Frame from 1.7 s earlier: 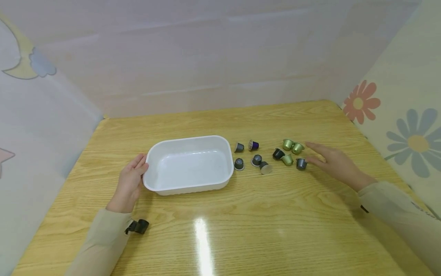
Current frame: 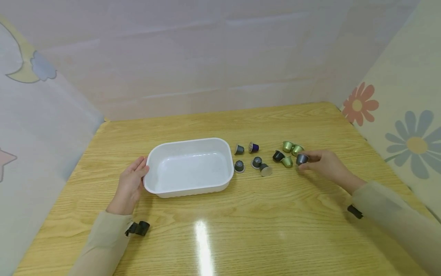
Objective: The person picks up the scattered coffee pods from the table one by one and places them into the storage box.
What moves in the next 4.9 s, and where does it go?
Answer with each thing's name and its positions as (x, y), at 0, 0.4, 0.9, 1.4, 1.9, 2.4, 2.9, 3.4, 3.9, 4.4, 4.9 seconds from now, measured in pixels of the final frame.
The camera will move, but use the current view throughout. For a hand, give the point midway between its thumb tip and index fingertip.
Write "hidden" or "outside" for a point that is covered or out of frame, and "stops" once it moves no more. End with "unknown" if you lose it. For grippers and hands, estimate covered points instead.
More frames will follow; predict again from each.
dark gray coffee pod: (302, 159) (295, 157) (283, 157) (273, 153) (264, 152) (252, 151) (238, 151) (230, 150) (221, 152) (215, 156) (214, 175)
right hand: (303, 160) (297, 157) (286, 157) (276, 152) (266, 152) (255, 151) (240, 152) (232, 151) (224, 152) (217, 157) (217, 155)

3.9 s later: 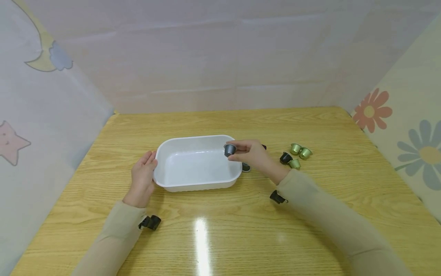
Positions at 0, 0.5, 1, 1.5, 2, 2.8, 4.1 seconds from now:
dark gray coffee pod: (229, 150) (222, 154) (221, 173) stops
right hand: (232, 151) (225, 155) (225, 154) (246, 151) (263, 151) (276, 158) (275, 167)

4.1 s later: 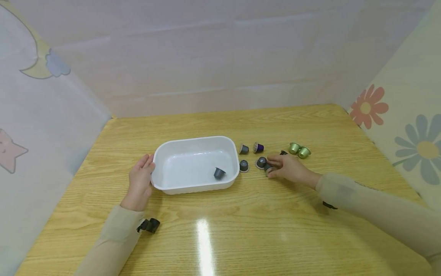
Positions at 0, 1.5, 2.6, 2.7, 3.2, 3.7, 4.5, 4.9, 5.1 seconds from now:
dark gray coffee pod: (269, 170) (272, 160) (256, 151) (253, 150) (243, 147) (232, 144) (221, 143) (214, 145) (210, 147)
right hand: (272, 166) (274, 159) (258, 149) (256, 149) (245, 146) (235, 145) (224, 143) (215, 145) (212, 147)

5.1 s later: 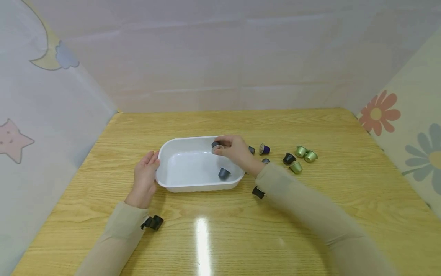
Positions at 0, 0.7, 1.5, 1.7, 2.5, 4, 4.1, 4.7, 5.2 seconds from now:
dark gray coffee pod: (216, 146) (205, 157) (182, 175) stops
right hand: (217, 147) (207, 157) (215, 157) (225, 155) (249, 151) (272, 155) (272, 155) (272, 159) (271, 161)

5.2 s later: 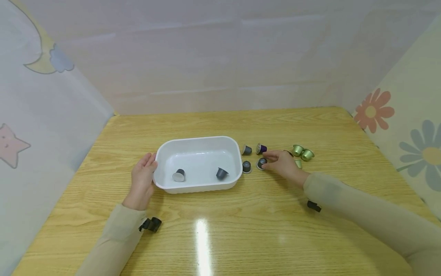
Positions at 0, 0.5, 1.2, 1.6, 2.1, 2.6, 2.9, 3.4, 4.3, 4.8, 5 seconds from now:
dark gray coffee pod: (262, 163) (262, 162) (264, 150) (261, 145) (250, 142) (240, 142) (234, 142) (223, 144) (214, 148) (213, 156) (212, 170)
right hand: (268, 160) (266, 161) (269, 148) (266, 142) (256, 139) (245, 139) (238, 139) (228, 142) (217, 147) stops

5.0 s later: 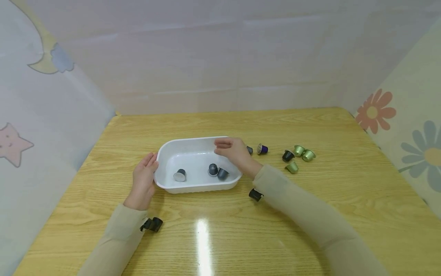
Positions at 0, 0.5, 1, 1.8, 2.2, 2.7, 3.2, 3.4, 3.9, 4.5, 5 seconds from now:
dark gray coffee pod: (247, 167) (247, 167) (247, 167) (247, 167) (247, 167) (247, 167) (250, 165) (253, 161) (251, 157) (244, 151) (231, 150)
right hand: (219, 146) (237, 144) (249, 147) (252, 158) (251, 162) (248, 164) (252, 162) (255, 158) (254, 154) (247, 148) (235, 147)

